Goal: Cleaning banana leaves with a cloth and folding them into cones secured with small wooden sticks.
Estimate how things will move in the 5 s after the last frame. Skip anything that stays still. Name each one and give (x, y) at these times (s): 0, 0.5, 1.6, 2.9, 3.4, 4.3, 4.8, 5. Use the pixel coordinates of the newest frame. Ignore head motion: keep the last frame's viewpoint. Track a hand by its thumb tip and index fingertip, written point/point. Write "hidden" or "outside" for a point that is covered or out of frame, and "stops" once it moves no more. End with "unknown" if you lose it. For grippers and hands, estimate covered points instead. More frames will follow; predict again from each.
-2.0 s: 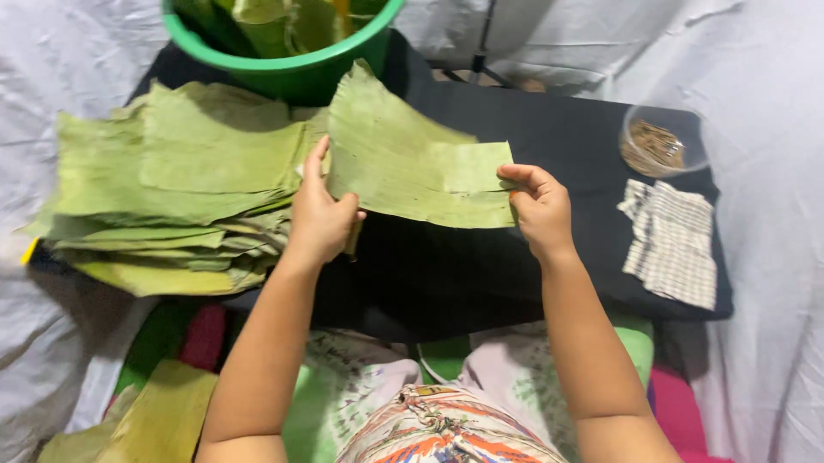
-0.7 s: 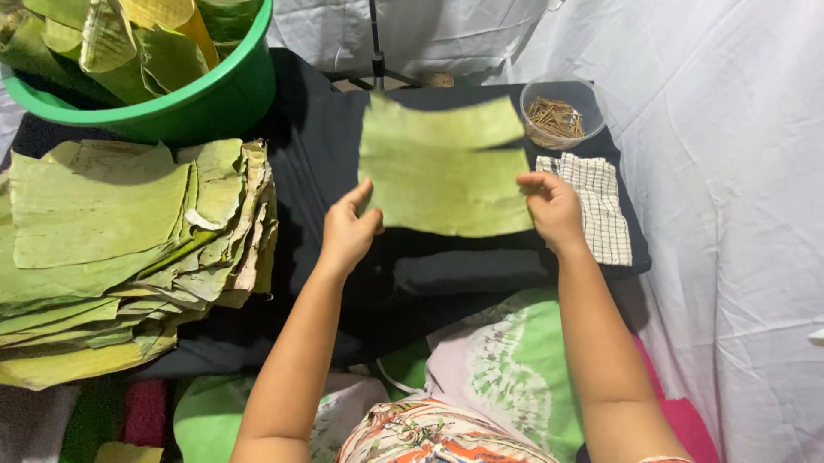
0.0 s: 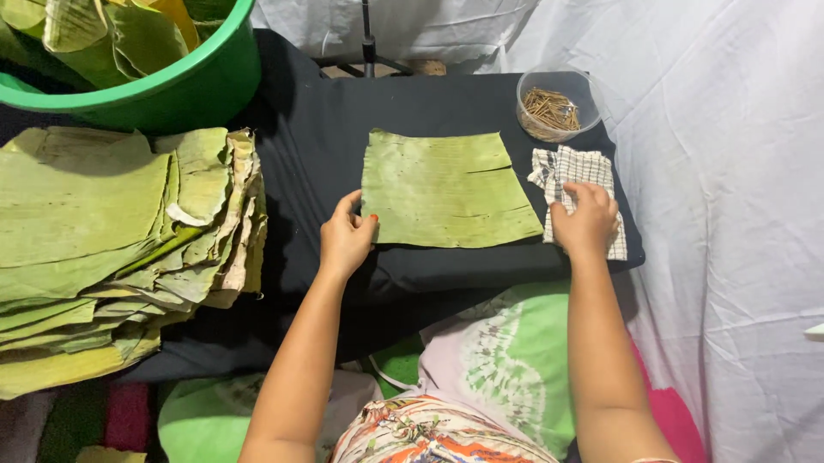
white checkered cloth: (579, 199) (582, 185) (458, 202) (465, 162) (456, 158) (489, 159) (457, 207) (493, 200)
left hand: (372, 220)/(359, 199) (379, 231)/(379, 225) (368, 227)/(372, 210) (370, 232)/(372, 211) (375, 237)/(359, 205) (370, 233)/(368, 207) (374, 232)/(368, 204) (370, 233)/(362, 199)
right hand: (556, 205)/(564, 189) (599, 197)/(600, 191) (432, 211)/(431, 186) (446, 163)/(452, 140) (457, 162)/(458, 139) (497, 149)/(492, 136) (441, 218)/(446, 189) (479, 204)/(487, 183)

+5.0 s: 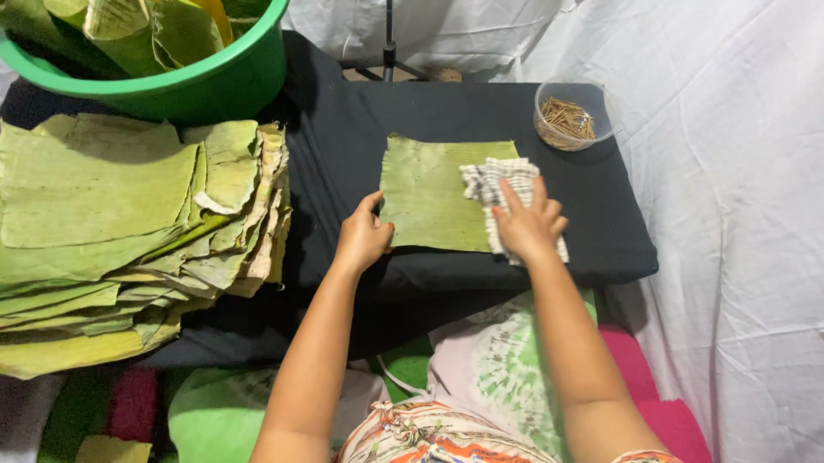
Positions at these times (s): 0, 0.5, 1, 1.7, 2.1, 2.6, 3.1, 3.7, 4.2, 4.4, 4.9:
white checkered cloth: (511, 203) (558, 186) (451, 200) (526, 165) (435, 189) (507, 167) (461, 204) (462, 215) (463, 209) (438, 198) (364, 163)
left hand: (389, 231)/(382, 198) (388, 228)/(386, 203) (386, 230)/(397, 220) (386, 232)/(396, 222) (387, 234)/(398, 226) (386, 231)/(395, 223) (385, 228)/(395, 223) (398, 216)/(386, 197) (514, 241)/(504, 215) (486, 223)/(475, 198) (379, 164)/(378, 151)
right hand: (496, 207)/(504, 186) (555, 189)/(565, 178) (414, 217)/(436, 183) (519, 164)/(535, 145) (414, 197)/(422, 170) (501, 163)/(508, 154) (467, 185)/(472, 175) (540, 220)/(539, 206) (532, 220)/(526, 212) stops

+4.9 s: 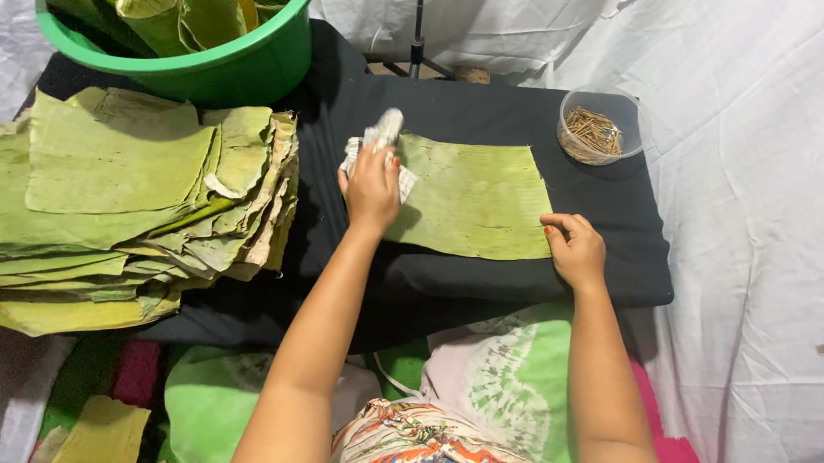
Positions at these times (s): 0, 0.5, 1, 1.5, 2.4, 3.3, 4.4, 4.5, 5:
white checkered cloth: (379, 161) (470, 216) (412, 199) (478, 198) (396, 158) (397, 183) (440, 156) (427, 154) (383, 142)
left hand: (393, 163)/(393, 150) (508, 260)/(504, 223) (439, 231)/(427, 215) (516, 234)/(515, 195) (420, 174)/(418, 157) (416, 214)/(421, 199) (483, 191)/(476, 164) (467, 186)/(459, 159) (399, 152)/(395, 150)

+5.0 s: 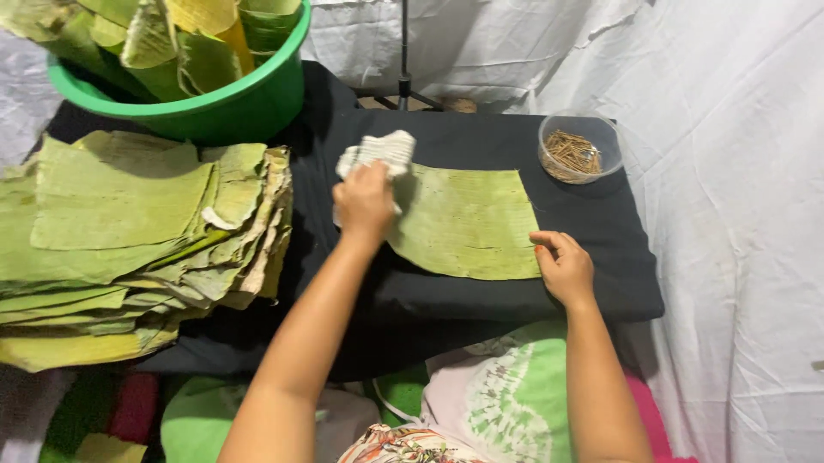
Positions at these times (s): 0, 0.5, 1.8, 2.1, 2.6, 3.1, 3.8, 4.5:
torn rectangular banana leaf: (460, 221) (458, 221) (463, 220) (458, 220) (465, 217) (498, 195) (471, 187) (464, 190)
white checkered cloth: (373, 167) (425, 222) (332, 203) stops
left hand: (390, 176)/(386, 174) (456, 255)/(457, 232) (377, 255)/(394, 237) (378, 249)/(384, 246) (382, 216)/(394, 211) (396, 159)/(404, 151) (391, 143)/(395, 142) (393, 154)/(388, 141)
right hand: (536, 251)/(529, 239) (539, 251)/(531, 240) (563, 257)/(543, 242) (557, 271)/(543, 256) (563, 239)/(561, 237) (610, 185)/(615, 186) (562, 162)/(574, 151) (534, 219)/(537, 208)

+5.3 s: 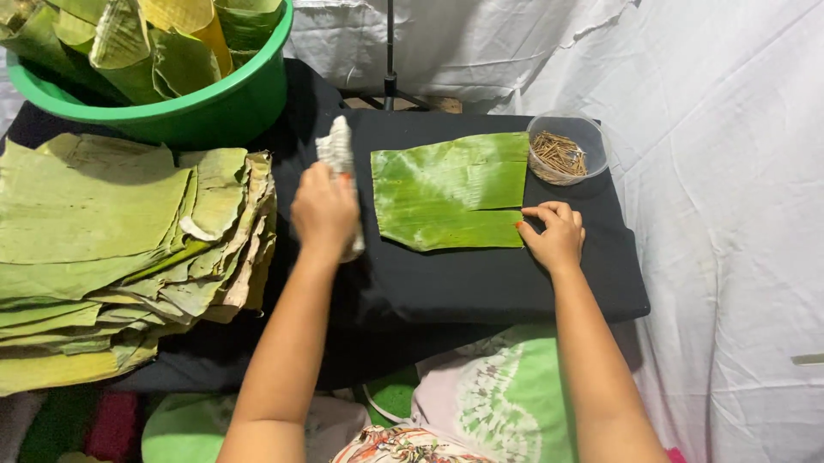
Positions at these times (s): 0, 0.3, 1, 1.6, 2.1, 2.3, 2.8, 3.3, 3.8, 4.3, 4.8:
white checkered cloth: (339, 184) (441, 210) (373, 183) (451, 194) (389, 165) (366, 163) (451, 208) (378, 179) (424, 188) (384, 167) (430, 161)
left hand: (341, 182)/(331, 177) (464, 215)/(457, 215) (392, 197)/(391, 184) (483, 210)/(470, 186) (413, 178)/(405, 157) (373, 159)/(370, 157) (476, 231)/(457, 201) (389, 193)/(378, 173) (469, 206)/(461, 179) (407, 181)/(411, 169) (442, 172)/(444, 154)

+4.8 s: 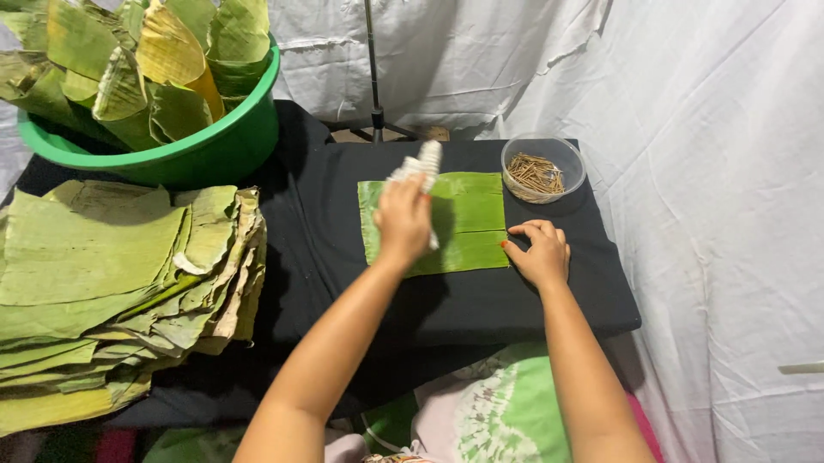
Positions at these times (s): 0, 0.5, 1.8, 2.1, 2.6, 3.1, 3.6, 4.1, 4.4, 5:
white checkered cloth: (415, 185) (442, 236) (419, 228) (437, 218) (483, 207) (409, 211) (466, 189) (409, 230) (433, 226) (486, 219)
left hand: (426, 195)/(427, 178) (378, 243)/(369, 219) (374, 242)/(367, 219) (374, 241)/(366, 218) (376, 241)/(368, 219) (376, 243)/(370, 221) (378, 243)/(369, 221) (379, 241)/(371, 228) (379, 240)/(371, 220) (379, 240)/(371, 219)
right hand: (505, 244)/(511, 234) (491, 234)/(491, 224) (408, 238)/(410, 223) (411, 236)/(417, 209) (483, 213)/(479, 198) (392, 226)/(393, 202) (457, 197)/(452, 182) (398, 248)/(395, 220) (413, 249)/(419, 216) (492, 222)/(486, 213)

